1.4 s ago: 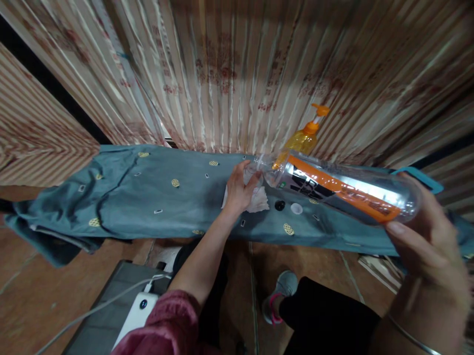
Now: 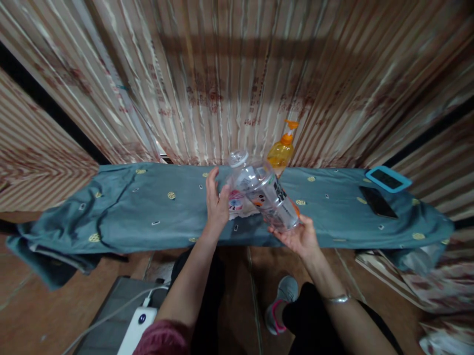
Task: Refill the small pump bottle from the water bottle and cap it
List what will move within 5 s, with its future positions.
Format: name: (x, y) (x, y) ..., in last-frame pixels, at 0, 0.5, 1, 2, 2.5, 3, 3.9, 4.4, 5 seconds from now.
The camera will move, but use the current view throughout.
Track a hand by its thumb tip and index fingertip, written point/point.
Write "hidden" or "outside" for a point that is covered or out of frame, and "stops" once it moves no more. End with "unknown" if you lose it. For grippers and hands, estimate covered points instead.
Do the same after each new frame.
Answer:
large clear water bottle with orange label: (267, 194) (209, 208) (191, 189) (203, 188) (201, 189) (200, 189) (197, 187) (186, 187) (180, 190)
white bottle cap: (284, 210) (284, 210) (285, 210) (215, 169) (203, 170) (202, 168) (195, 167) (183, 162) (170, 163)
left hand: (227, 187)/(219, 169) (214, 212)/(203, 207) (207, 192)/(184, 184) (207, 200)/(186, 187) (206, 199)/(186, 186) (206, 198)/(187, 185) (205, 196)/(183, 184) (199, 197)/(173, 184) (221, 202)/(191, 180)
right hand: (294, 216)/(278, 208) (250, 225)/(236, 226) (279, 211)/(288, 200) (214, 179)/(209, 169) (206, 179)/(199, 168) (197, 173)/(212, 171) (192, 175)/(203, 170) (264, 192)/(267, 183) (265, 199)/(267, 201)

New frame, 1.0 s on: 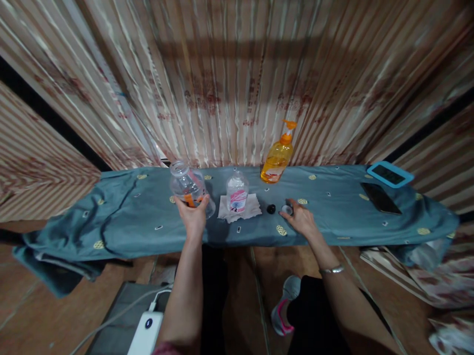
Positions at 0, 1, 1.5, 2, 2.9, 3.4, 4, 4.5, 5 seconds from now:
large clear water bottle with orange label: (193, 192) (204, 191) (203, 192) (202, 192) (199, 190) (187, 191) (182, 194) stops
white bottle cap: (287, 209) (215, 172) (203, 174) (202, 172) (196, 171) (184, 166) (171, 168) stops
black bottle cap: (271, 209) (271, 209) (271, 209) (271, 209) (271, 209) (271, 209) (274, 203) (240, 171) (239, 171)
left hand: (209, 195)/(185, 188) (209, 203)/(188, 190) (208, 201)/(187, 190) (208, 201)/(188, 189) (207, 199)/(185, 187) (201, 200)/(175, 188) (223, 205)/(192, 184) (244, 195)/(235, 180) unknown
right hand: (281, 211)/(289, 199) (215, 182)/(209, 172) (207, 182)/(199, 171) (198, 177)/(213, 174) (192, 179)/(203, 174) (265, 193)/(268, 183) (266, 200)/(268, 201) (243, 177)/(236, 173) (236, 177)/(239, 173)

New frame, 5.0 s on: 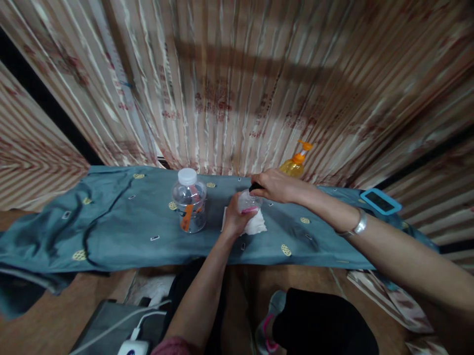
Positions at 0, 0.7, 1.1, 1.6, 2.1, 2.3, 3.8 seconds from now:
right hand: (252, 192)/(253, 188) (248, 190)/(254, 184) (251, 193)/(250, 185) (251, 191)/(257, 187) (251, 194)/(254, 188) (245, 190)/(260, 187) (260, 226)/(257, 226)

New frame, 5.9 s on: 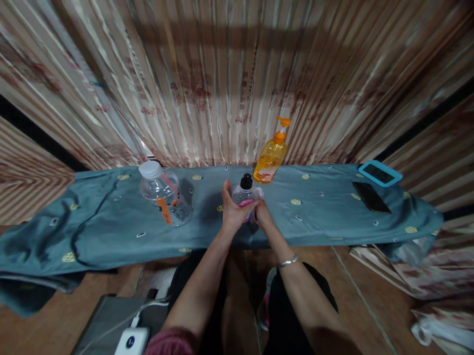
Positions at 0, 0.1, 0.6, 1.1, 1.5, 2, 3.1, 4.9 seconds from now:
small clear bottle with pink label: (245, 199) (248, 198) (242, 199) (242, 199) (244, 199) (245, 199) (213, 194) (274, 178)
black bottle cap: (247, 181) (250, 183) (242, 177) (248, 181) (251, 184) (257, 180) (202, 174) (283, 158)
white paper tissue: hidden (264, 184) (261, 192) (255, 184) (260, 192) (269, 187) (246, 212) (239, 213)
left hand: (257, 203)/(230, 180) (256, 204)/(235, 182) (252, 201)/(230, 185) (253, 208)/(238, 189) (251, 208)/(236, 185) (251, 208)/(237, 188) (227, 197)/(205, 181) (268, 210)/(262, 195)

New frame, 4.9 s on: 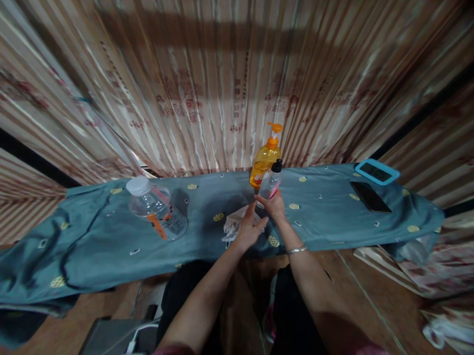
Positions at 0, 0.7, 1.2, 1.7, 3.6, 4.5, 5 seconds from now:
large clear water bottle with orange label: (158, 211) (158, 211) (158, 211) (158, 211) hidden (206, 207) (205, 207)
white bottle cap: (138, 185) (138, 185) (138, 185) (138, 185) hidden (195, 180) (191, 178)
white paper tissue: (236, 224) (239, 224) (244, 223) (239, 224) (201, 198) (223, 212) (222, 198)
left hand: (266, 219)/(259, 202) (263, 221)/(257, 206) (257, 221)/(250, 206) (217, 219)/(191, 198) unknown
right hand: (256, 197)/(270, 191) (253, 197)/(271, 190) (256, 200)/(273, 190) (244, 221)/(251, 210) (208, 214)/(194, 198) (217, 200)/(211, 199) (220, 197)/(218, 189)

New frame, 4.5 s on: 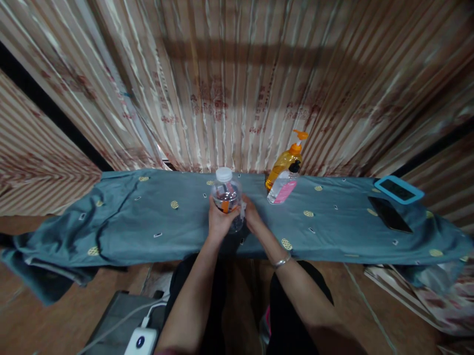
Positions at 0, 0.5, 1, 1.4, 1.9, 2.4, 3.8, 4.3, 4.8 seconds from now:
large clear water bottle with orange label: (228, 201) (227, 201) (226, 201) (204, 198) (183, 192) stops
white bottle cap: (224, 175) (220, 172) (216, 170) (187, 169) (176, 170) stops
white paper tissue: (243, 208) (244, 195) (241, 203) (235, 215) (239, 193) (229, 221) (268, 224) (229, 196) (222, 233)
right hand: (239, 196)/(231, 195) (244, 193)/(239, 186) (240, 204)/(240, 191) (238, 216)/(236, 207) (237, 199)/(236, 190) (235, 230)/(226, 220) (269, 234)/(263, 222) (230, 204)/(228, 194) (229, 243)/(219, 232)

